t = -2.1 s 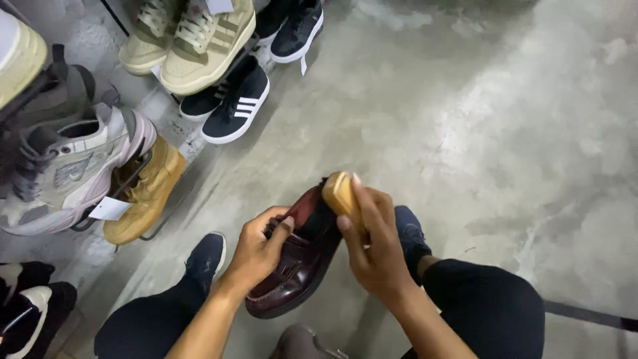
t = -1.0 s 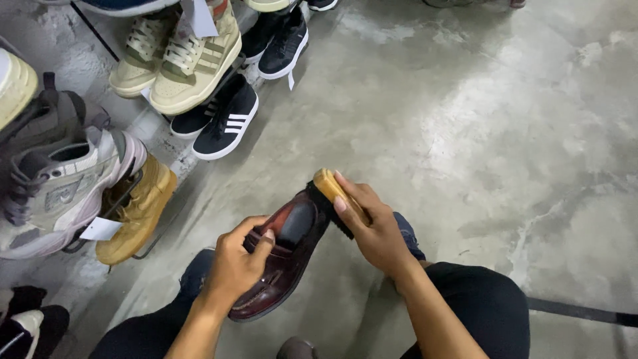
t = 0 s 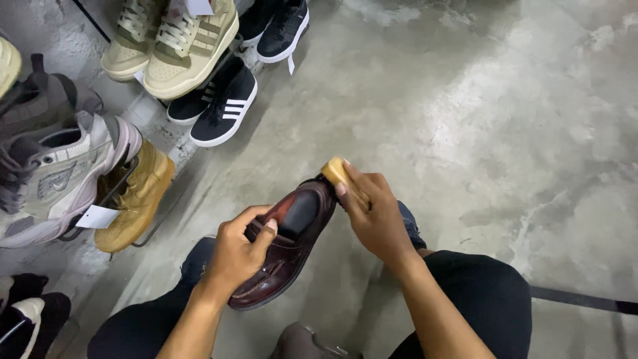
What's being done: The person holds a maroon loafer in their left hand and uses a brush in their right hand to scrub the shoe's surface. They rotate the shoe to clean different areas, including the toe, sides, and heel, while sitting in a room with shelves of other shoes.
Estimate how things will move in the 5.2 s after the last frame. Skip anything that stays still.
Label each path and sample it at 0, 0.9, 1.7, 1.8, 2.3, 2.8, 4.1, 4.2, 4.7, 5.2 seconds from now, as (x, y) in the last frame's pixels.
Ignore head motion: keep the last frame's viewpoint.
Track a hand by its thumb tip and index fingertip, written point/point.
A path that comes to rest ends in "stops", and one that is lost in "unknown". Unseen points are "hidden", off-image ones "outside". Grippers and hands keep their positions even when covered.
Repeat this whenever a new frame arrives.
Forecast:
maroon tassel loafer: (286, 243) (284, 245) (283, 244) (281, 245) (270, 226) (288, 230) (227, 192) stops
wooden shoe brush: (342, 182) (334, 193) (334, 189) (333, 189) (297, 216) (326, 203) (285, 226) (278, 238) (286, 228) (276, 231)
left hand: (272, 227)/(281, 215) (273, 229)/(279, 217) (273, 230)/(281, 219) (271, 226)/(279, 216) (244, 203)/(252, 202) (259, 201)/(268, 188) (249, 193)/(226, 191) (248, 192)/(224, 191) (245, 194)/(216, 192) (250, 196)/(220, 193)
right hand: (341, 189)/(348, 162) (335, 194)/(334, 165) (337, 191)/(337, 163) (335, 192)/(336, 163) (291, 236)/(297, 192) (328, 206)/(334, 179) (281, 245)/(288, 207) (274, 256)/(275, 219) (284, 242)/(287, 209) (275, 246)/(277, 210)

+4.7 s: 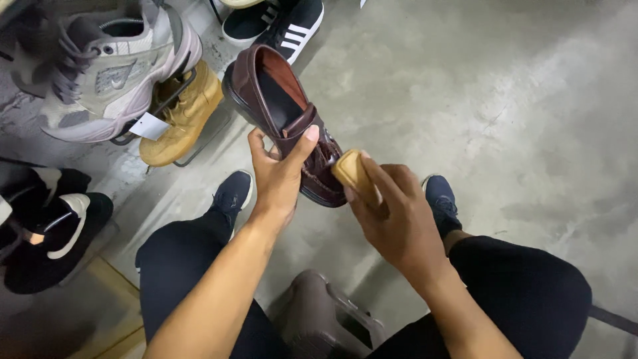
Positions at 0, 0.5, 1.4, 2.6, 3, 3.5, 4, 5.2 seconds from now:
maroon tassel loafer: (287, 124) (291, 125) (293, 142) (323, 162) (326, 173) (329, 186) (335, 191) (339, 193)
wooden shoe brush: (356, 177) (346, 178) (346, 177) (369, 185) (392, 162) (401, 163) (388, 180) (399, 164)
left hand: (316, 131)/(279, 123) (322, 134)/(284, 125) (286, 118)/(271, 134) (300, 135)/(330, 141) (303, 146)/(331, 154) (309, 164)/(336, 167) (314, 164)/(342, 166) (322, 170)/(340, 139)
right hand: (350, 193)/(363, 157) (341, 195)/(353, 156) (336, 195)/(364, 156) (364, 206)/(382, 168) (392, 181)/(415, 145) (386, 185)/(420, 146) (376, 201)/(405, 163) (393, 178)/(418, 140)

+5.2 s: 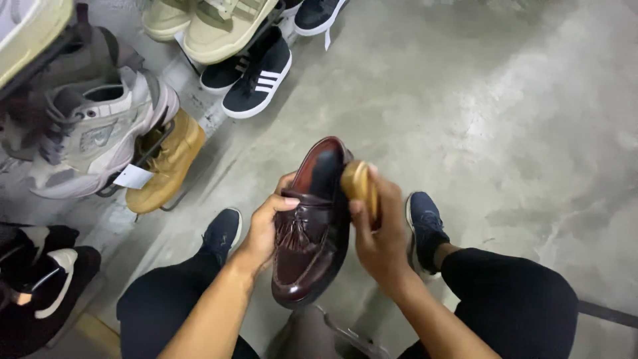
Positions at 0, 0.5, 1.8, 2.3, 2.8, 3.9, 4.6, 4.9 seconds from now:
maroon tassel loafer: (312, 221) (312, 223) (321, 229) (323, 226) (316, 201) (311, 207) (309, 235) (309, 234)
wooden shoe brush: (360, 189) (343, 198) (366, 177) (368, 184) (363, 194) (342, 200) (360, 188) (359, 186)
left hand: (293, 202)/(309, 172) (299, 196)/(311, 171) (307, 179)/(328, 168) (310, 186)/(318, 163) (320, 221)/(305, 162) (324, 231)/(309, 178) (301, 192)/(315, 188) (300, 191)/(315, 191)
right hand: (357, 202)/(374, 167) (339, 211)/(356, 173) (365, 190)/(379, 157) (368, 196)/(382, 160) (364, 207)/(367, 164) (342, 214)/(341, 176) (364, 195)/(382, 161) (362, 196)/(381, 159)

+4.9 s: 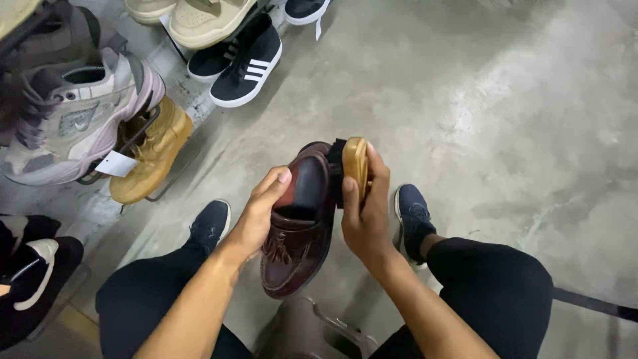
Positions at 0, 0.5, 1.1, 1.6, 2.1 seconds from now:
maroon tassel loafer: (300, 220) (267, 214) (191, 199) (194, 195) (201, 218)
wooden shoe brush: (350, 172) (341, 178) (296, 208) (287, 203) (289, 216)
left hand: (291, 177)/(306, 177) (243, 176)/(256, 177) (164, 160)/(173, 151) (184, 168)/(179, 162) (190, 196)/(185, 189)
right hand: (353, 182)/(372, 145) (337, 179)/(357, 157) (290, 206)/(304, 196) (280, 206)/(292, 203) (283, 221)/(296, 213)

